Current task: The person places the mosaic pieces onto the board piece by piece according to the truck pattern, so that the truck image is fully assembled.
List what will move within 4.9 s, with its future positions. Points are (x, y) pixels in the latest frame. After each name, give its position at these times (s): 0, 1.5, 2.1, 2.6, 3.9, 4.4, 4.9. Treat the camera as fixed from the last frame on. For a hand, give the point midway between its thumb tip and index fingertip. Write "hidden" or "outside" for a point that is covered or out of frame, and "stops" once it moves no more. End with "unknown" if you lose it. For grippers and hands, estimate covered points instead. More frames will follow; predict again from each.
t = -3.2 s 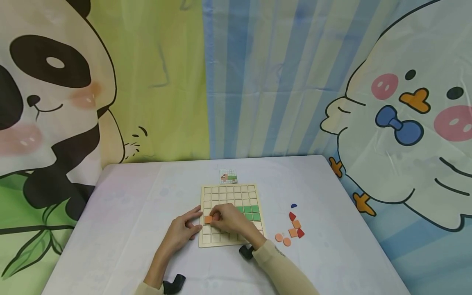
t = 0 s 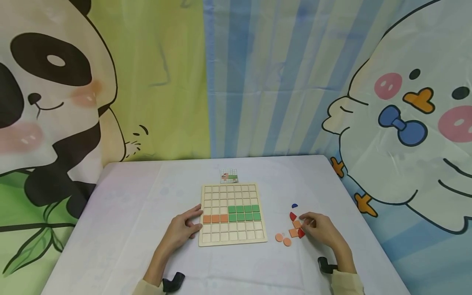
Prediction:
orange square tile: (297, 224) (297, 224) (299, 223) (295, 220) (264, 209) (257, 209) (250, 208)
right hand: (300, 225) (298, 227) (299, 227) (295, 222) (265, 211) (256, 211) (250, 210)

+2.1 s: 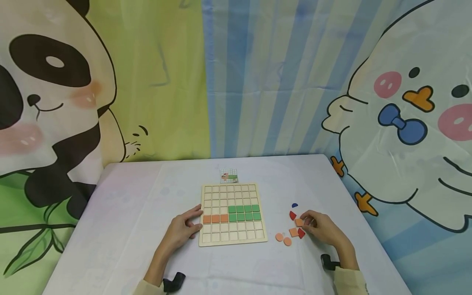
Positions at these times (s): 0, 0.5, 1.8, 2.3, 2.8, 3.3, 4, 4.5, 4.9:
orange square tile: (299, 222) (295, 219) (264, 209) (256, 209) (250, 208) (243, 208) (234, 208) (228, 210) (226, 209)
right hand: (300, 226) (295, 222) (265, 211) (256, 211) (250, 209) (243, 209) (234, 210) (228, 212) (225, 212)

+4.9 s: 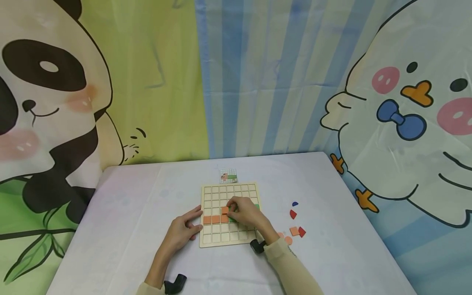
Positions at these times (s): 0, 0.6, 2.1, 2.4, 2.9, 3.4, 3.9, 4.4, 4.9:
right hand: (225, 212) (223, 212) (255, 214) (270, 216) (289, 220) (297, 227) (296, 233) stops

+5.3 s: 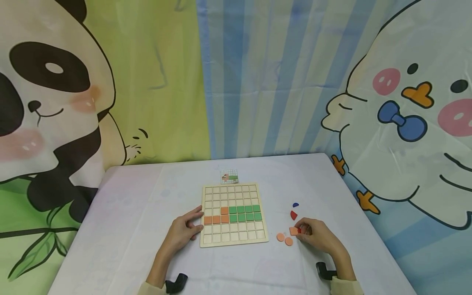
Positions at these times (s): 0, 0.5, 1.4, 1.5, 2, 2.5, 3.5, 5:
orange square tile: (294, 231) (293, 229) (279, 224) (278, 222) (271, 217) (264, 213) (251, 207) (233, 203)
right hand: (294, 235) (292, 233) (280, 226) (279, 225) (272, 220) (264, 216) (251, 210) (233, 205)

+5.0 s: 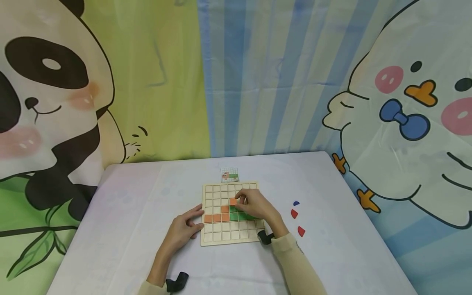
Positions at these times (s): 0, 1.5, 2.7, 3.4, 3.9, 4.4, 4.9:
right hand: (233, 204) (224, 202) (241, 204) (271, 208) (289, 211) (294, 215) (294, 216)

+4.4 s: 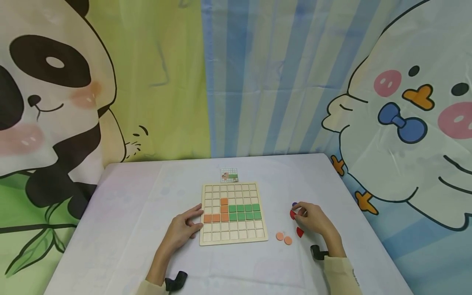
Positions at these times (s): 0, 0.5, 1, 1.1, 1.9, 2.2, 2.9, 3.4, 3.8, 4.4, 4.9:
red quarter-circle tile: (293, 215) (293, 215) (292, 215) (292, 215) (292, 216) (291, 215) (289, 213) (284, 210) (275, 207) (267, 202) (261, 200)
right hand: (293, 216) (292, 216) (293, 217) (293, 217) (292, 218) (292, 218) (290, 216) (285, 213) (276, 210) (267, 205) (260, 202)

